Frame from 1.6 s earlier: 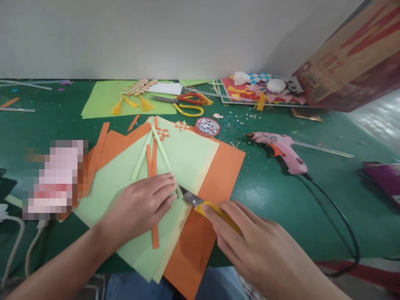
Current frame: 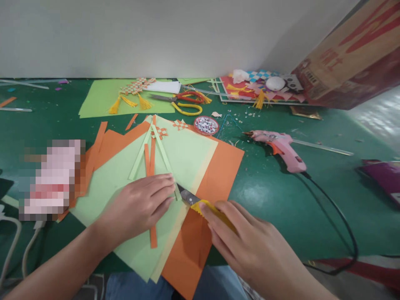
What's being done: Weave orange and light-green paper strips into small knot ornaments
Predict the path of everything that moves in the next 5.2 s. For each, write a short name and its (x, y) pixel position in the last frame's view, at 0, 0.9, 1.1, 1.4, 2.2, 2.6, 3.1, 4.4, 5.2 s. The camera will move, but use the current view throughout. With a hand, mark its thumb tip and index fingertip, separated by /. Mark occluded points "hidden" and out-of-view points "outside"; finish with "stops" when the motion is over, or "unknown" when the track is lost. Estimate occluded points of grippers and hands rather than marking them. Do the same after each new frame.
yellow utility knife: (212, 212) (211, 220) (211, 221) (211, 220) (210, 214) (209, 209) (209, 211) (210, 216) (207, 207)
light-green paper strip: (165, 160) (169, 164) (170, 164) (170, 164) (170, 164) (170, 164) stops
left hand: (172, 197)/(177, 189) (180, 201)/(178, 196) (180, 202)/(178, 197) (179, 201)/(177, 192) (178, 200)/(175, 193) (178, 201)/(175, 194) (181, 206)/(177, 193) (185, 209)/(177, 187) (182, 210)/(178, 187)
right hand: (218, 225)/(201, 207) (215, 236)/(199, 215) (216, 237)/(201, 214) (214, 236)/(201, 214) (213, 227)/(198, 210) (209, 223)/(197, 207) (209, 224)/(196, 210) (212, 230)/(199, 209) (208, 218)/(196, 205)

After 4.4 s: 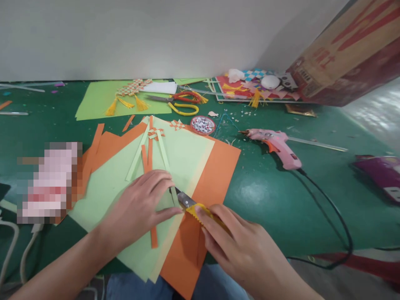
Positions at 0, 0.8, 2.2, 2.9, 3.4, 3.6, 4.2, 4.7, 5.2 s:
yellow utility knife: (207, 215) (205, 206) (201, 198) (202, 208) (202, 206) (201, 202) (198, 197) (201, 203) (195, 189)
light-green paper strip: (167, 167) (167, 168) (167, 167) (169, 183) (170, 183) (170, 183) (170, 187) (173, 193) (172, 194)
left hand: (182, 209)/(174, 187) (180, 209)/(175, 187) (176, 197)/(171, 169) (180, 206)/(174, 182) (181, 205)/(169, 168) (182, 205)/(171, 169) (182, 209)/(171, 171) (181, 203)/(170, 164) (179, 197)/(170, 164)
right hand: (209, 228)/(197, 208) (205, 217)/(193, 205) (204, 208)/(191, 192) (203, 221)/(191, 203) (204, 219)/(190, 203) (203, 212)/(189, 196) (201, 207)/(188, 191) (203, 215)/(191, 198) (194, 197)/(186, 183)

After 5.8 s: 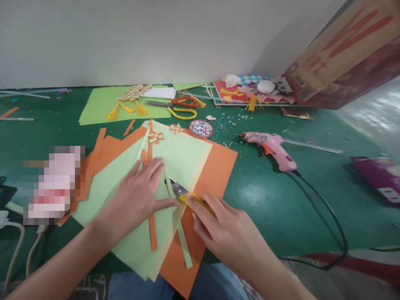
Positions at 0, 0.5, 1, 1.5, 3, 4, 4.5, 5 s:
yellow utility knife: (198, 203) (192, 187) (189, 180) (189, 179) (193, 168) (205, 167) stops
light-green paper strip: (176, 209) (176, 210) (174, 209) (175, 210) (175, 208) (161, 188) (156, 164) (155, 169)
orange paper strip: (149, 197) (149, 197) (149, 197) (149, 197) (149, 197) (145, 201) (145, 200) (153, 177)
left hand: (181, 202)/(168, 166) (175, 195)/(166, 166) (170, 193)/(167, 167) (168, 193)/(167, 167) (176, 199)/(166, 168) (140, 168)/(142, 162) (140, 167)/(142, 155) (146, 133)/(143, 128)
right hand: (200, 212)/(188, 196) (192, 193)/(183, 182) (192, 187)/(181, 176) (192, 186)/(181, 174) (196, 173)/(185, 162) (163, 215)/(156, 195) (155, 188)/(152, 170) (152, 158)/(158, 178)

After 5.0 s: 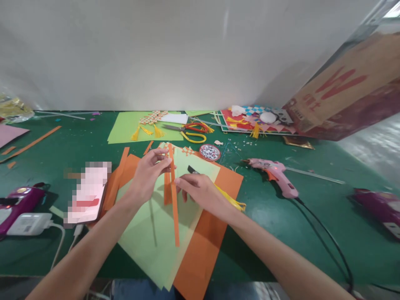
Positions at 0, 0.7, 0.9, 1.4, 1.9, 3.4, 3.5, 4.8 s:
light-green paper strip: (174, 186) (173, 192) (172, 195) (172, 190) (172, 183) (173, 166) stops
orange paper strip: (174, 193) (189, 180) (185, 184) (186, 189) stops
left hand: (172, 157)/(168, 152) (171, 177)/(178, 178) (171, 177)/(178, 176) (170, 178)/(179, 173) (171, 181)/(179, 180) (116, 165)/(91, 148) (119, 163)/(91, 145) (178, 178)/(185, 182)
right hand: (175, 178)/(178, 194) (189, 176)/(195, 187) (186, 179)/(191, 190) (183, 185)/(182, 188) (189, 179)/(185, 180) (187, 183)/(185, 185) (188, 183)/(186, 186) unknown

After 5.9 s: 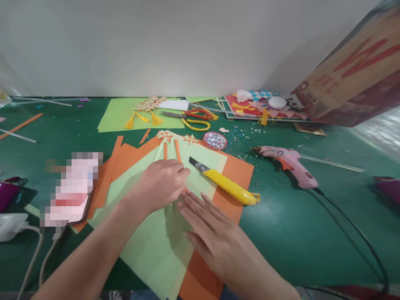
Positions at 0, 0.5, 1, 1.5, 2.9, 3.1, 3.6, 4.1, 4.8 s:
yellow utility knife: (223, 182) (221, 178) (245, 216) (246, 238) (244, 237) (244, 236) (235, 246) (238, 246) (239, 232)
left hand: (181, 175)/(179, 182) (187, 191)/(183, 194) (183, 206)/(187, 196) (187, 206)/(189, 204) (189, 206)/(190, 204) (189, 206)/(190, 204) (189, 207)/(189, 209) stops
right hand: (189, 227)/(177, 206) (228, 194)/(215, 179) (266, 233)/(235, 212) (266, 254)/(231, 234) (265, 252)/(230, 234) (264, 253)/(229, 232) (248, 262)/(220, 237) (253, 264)/(225, 239) (250, 250)/(226, 228)

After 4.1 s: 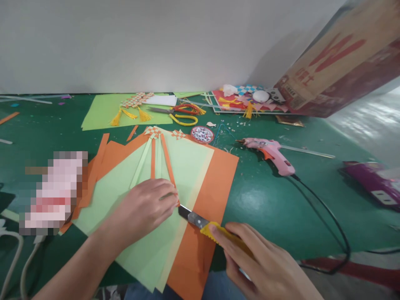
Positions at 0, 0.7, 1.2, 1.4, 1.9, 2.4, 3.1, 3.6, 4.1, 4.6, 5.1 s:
yellow utility knife: (221, 234) (222, 221) (230, 227) (227, 231) (220, 223) (218, 220) (220, 215) (224, 223) (222, 218) (221, 218) (218, 214)
right hand: (233, 249)/(209, 229) (231, 237)/(210, 219) (243, 239)/(219, 222) (238, 242)/(213, 225) (231, 233)/(209, 218) (226, 230)/(206, 214) (230, 223)/(210, 210) (235, 230)/(212, 218) (232, 226)/(208, 214) (231, 225)/(208, 214) (225, 221)/(205, 209)

